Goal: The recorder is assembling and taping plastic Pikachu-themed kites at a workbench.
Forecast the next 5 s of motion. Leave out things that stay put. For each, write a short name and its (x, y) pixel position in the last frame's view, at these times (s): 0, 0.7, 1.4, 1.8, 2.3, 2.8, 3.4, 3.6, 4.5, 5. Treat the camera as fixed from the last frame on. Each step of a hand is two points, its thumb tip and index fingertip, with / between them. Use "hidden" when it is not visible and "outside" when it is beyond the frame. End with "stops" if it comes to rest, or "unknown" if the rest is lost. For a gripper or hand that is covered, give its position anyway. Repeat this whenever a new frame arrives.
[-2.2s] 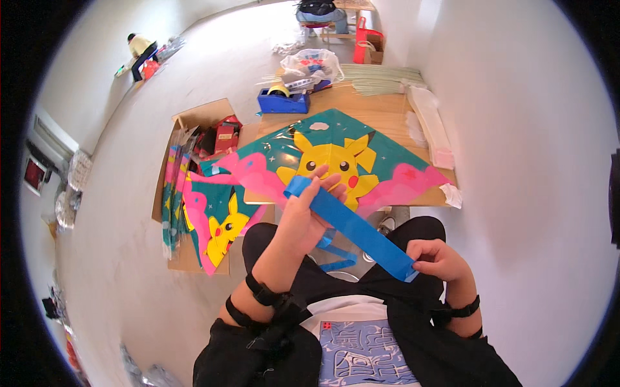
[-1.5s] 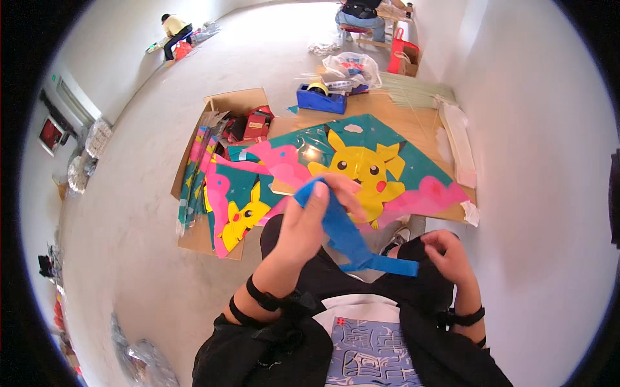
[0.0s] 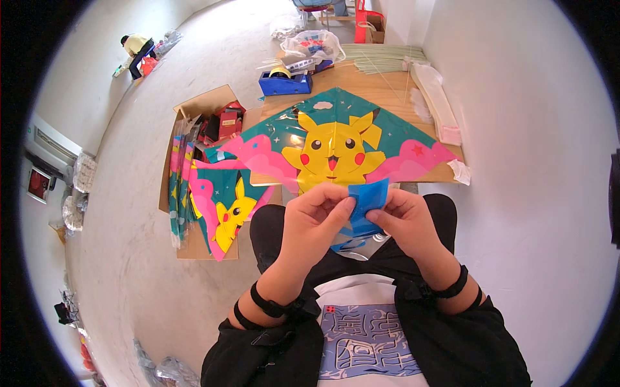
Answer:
blue plastic ribbon: (362, 205) (356, 207) (336, 191) (364, 217) (379, 214) (334, 209) (269, 243) (273, 242) (349, 209) (366, 205)
blue plastic ribbon: (370, 201) (369, 202) (379, 215) (369, 177) (399, 182) (402, 164) (436, 50) (424, 99) (430, 109) (430, 109)
left hand: (351, 203)/(351, 199) (352, 207)/(338, 208) (323, 187)/(313, 178) (355, 215)/(345, 190) (383, 220)/(367, 193) (332, 213)/(334, 203) (241, 232)/(242, 227) (246, 234)/(246, 227) (341, 223)/(333, 179) (363, 241)/(335, 178)
right hand: (368, 215)/(368, 210) (371, 213)/(375, 204) (383, 215)/(383, 206) (375, 223)/(370, 216) (403, 182)/(403, 176) (426, 131)/(419, 132) (466, 87)/(462, 74) (449, 121)/(448, 115) (363, 186)/(348, 191) (373, 214)/(381, 167)

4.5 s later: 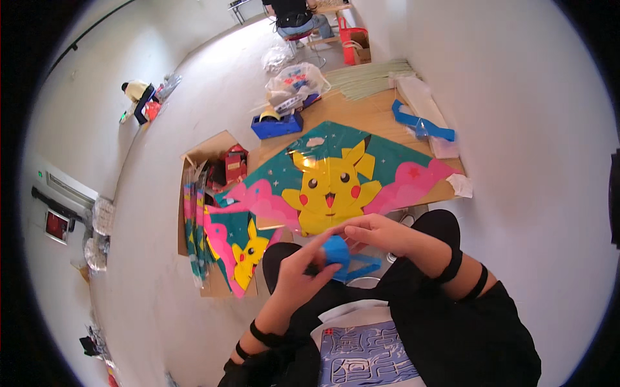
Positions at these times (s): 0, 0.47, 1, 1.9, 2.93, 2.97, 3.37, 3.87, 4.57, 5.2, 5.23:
blue plastic ribbon: (336, 253) (343, 254) (335, 279) (340, 286) (353, 275) (354, 271) (369, 265) (390, 245) (349, 207) (353, 189) (353, 187)
left hand: (330, 266)/(316, 228) (341, 288)/(309, 234) (307, 272)/(320, 275) (324, 274)/(332, 271) (328, 264)/(327, 261) (327, 264)/(324, 259) (376, 311)/(384, 273) (373, 295)/(377, 258) (351, 192)/(350, 191) stops
right hand: (345, 230)/(335, 234) (351, 261)/(352, 216) (342, 274)/(346, 264) (341, 293)/(333, 268) (374, 277)/(379, 267) (381, 276)/(387, 265) (367, 248)/(373, 241) (412, 204)/(421, 206) (339, 119)/(339, 117) (296, 108)/(297, 106) (296, 108)/(297, 106)

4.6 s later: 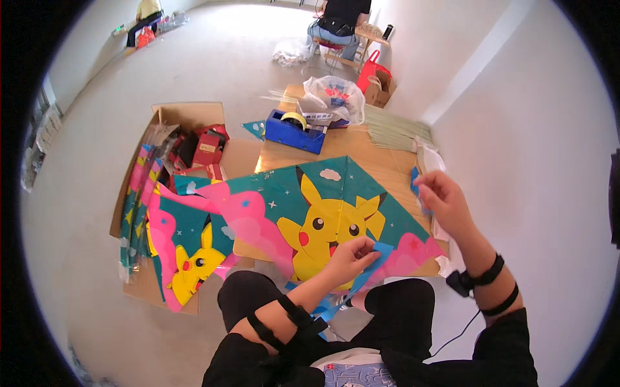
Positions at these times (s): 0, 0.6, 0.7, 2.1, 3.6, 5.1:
blue plastic ribbon: (368, 269) (384, 255) (384, 253) (390, 254) (395, 352) (396, 360)
piece of clear tape: hidden hidden hidden (335, 134) (429, 370) (416, 363)
left hand: (376, 255)/(373, 252) (379, 261)/(377, 258) (379, 260)/(377, 257) (389, 262)/(389, 257) (397, 346)/(389, 341) (391, 347)/(386, 342)
right hand: (421, 190)/(417, 185) (329, 127)/(329, 124) (328, 126)/(329, 124) (343, 140)/(349, 142) (440, 368)/(443, 358) (422, 364)/(425, 355)

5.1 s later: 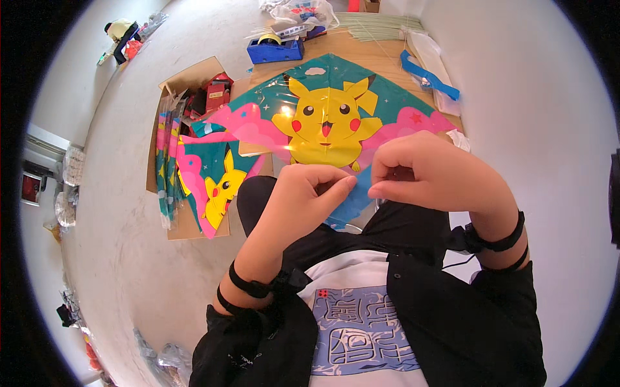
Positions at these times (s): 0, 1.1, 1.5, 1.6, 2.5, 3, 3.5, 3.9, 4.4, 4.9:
blue plastic ribbon: (355, 198) (356, 215) (366, 213) (368, 209) (367, 180) (357, 195) (335, 218) (322, 203) (319, 197) (319, 196)
piece of clear tape: (373, 196) (369, 191) (380, 186) (378, 183) hidden hidden hidden hidden hidden hidden
left hand: (350, 185)/(350, 184) (359, 201)/(359, 194) (361, 210)/(358, 203) (361, 209)/(358, 204) (360, 190)/(356, 186) (308, 179)/(302, 172) (308, 166)/(309, 162) (309, 175)/(320, 177) (307, 176)/(319, 176) (306, 178)/(315, 179)
right hand: (378, 195)/(388, 188) (376, 193)/(392, 184) (375, 167)/(390, 185) (383, 150)/(394, 172) (369, 164)/(365, 162) (363, 187)/(362, 184) (338, 215)/(336, 214) (324, 197)/(322, 200) (320, 195)/(320, 199) (321, 192)/(320, 198)

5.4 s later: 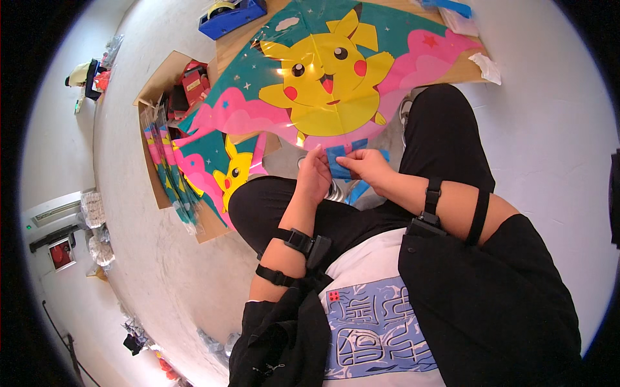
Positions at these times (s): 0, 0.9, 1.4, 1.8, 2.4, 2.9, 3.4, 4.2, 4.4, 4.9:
right hand: (337, 159)/(340, 165) (337, 159)/(340, 165) (338, 158)/(340, 165) (341, 155)/(349, 153) (347, 144)/(349, 146) (350, 144)/(350, 142) (363, 134)/(357, 141) (355, 143)/(356, 145) (354, 144)/(354, 146) (370, 122)/(365, 126)

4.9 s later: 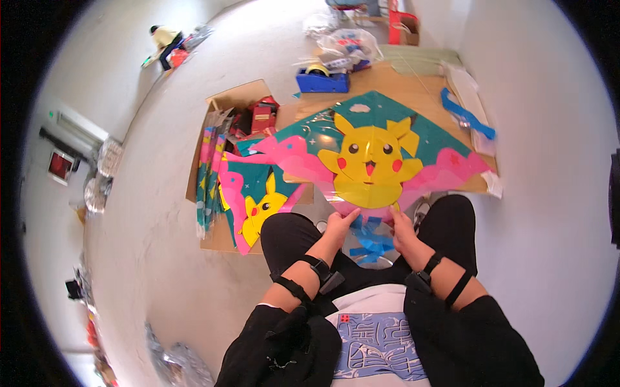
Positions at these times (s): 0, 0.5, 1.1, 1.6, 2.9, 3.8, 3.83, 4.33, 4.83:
teal and pink Pikachu kite: (370, 153) (376, 151) (383, 146) (384, 146) (382, 141) (371, 137) stops
left hand: (358, 208)/(358, 209) (348, 193)/(352, 194) (365, 185)/(367, 183) (372, 196)/(373, 196) (288, 181)/(291, 179) (242, 219)/(234, 218) (241, 216)/(230, 215) (241, 201)/(224, 202) (224, 202)/(222, 200)
right hand: (392, 207)/(386, 209) (426, 185)/(418, 184) (430, 188)/(422, 189) (421, 193)/(416, 194) (416, 199)/(411, 204) (351, 169)/(341, 151) (351, 169)/(341, 151) (354, 171)/(346, 153) (354, 172)/(346, 154)

